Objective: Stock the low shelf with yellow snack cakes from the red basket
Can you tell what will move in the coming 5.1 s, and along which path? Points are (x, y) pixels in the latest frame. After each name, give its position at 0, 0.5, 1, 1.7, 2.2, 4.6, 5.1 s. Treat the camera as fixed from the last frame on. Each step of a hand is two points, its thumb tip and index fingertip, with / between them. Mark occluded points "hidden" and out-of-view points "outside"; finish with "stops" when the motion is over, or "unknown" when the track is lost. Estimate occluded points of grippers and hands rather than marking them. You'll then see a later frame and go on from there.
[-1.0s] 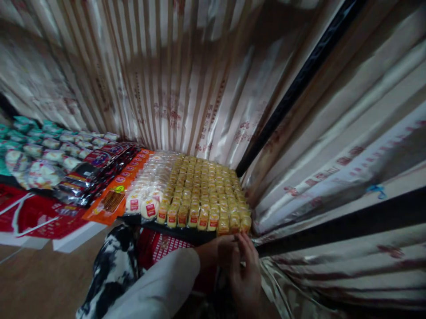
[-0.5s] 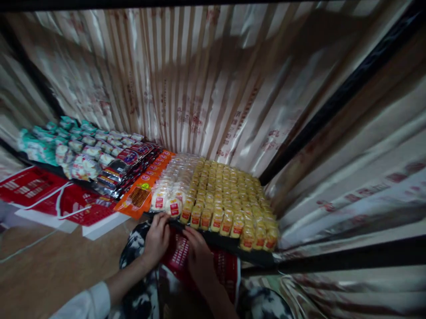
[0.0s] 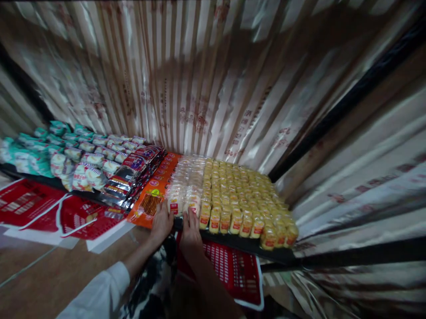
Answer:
left hand: (171, 210)/(168, 199) (168, 209)/(171, 200) (164, 213)/(169, 199) (82, 265)/(92, 268) outside unknown
right hand: (186, 228)/(184, 212) (184, 226)/(184, 209) (183, 227)/(184, 209) (122, 257)/(132, 247) (41, 318)/(71, 298) outside outside

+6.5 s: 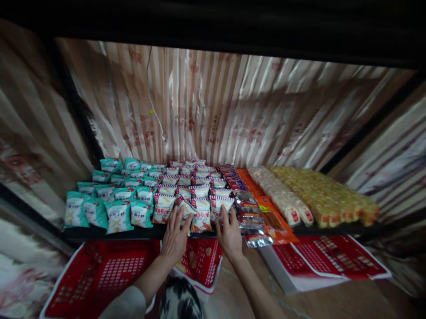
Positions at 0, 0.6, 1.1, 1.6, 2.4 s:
left hand: (181, 230)/(193, 215) (188, 217)/(191, 204) (187, 215)/(189, 208) (189, 220)/(192, 210) (192, 238)/(201, 227)
right hand: (219, 221)/(223, 206) (206, 228)/(212, 214) (201, 225)/(204, 216) (204, 221)/(203, 219) (214, 223)/(218, 210)

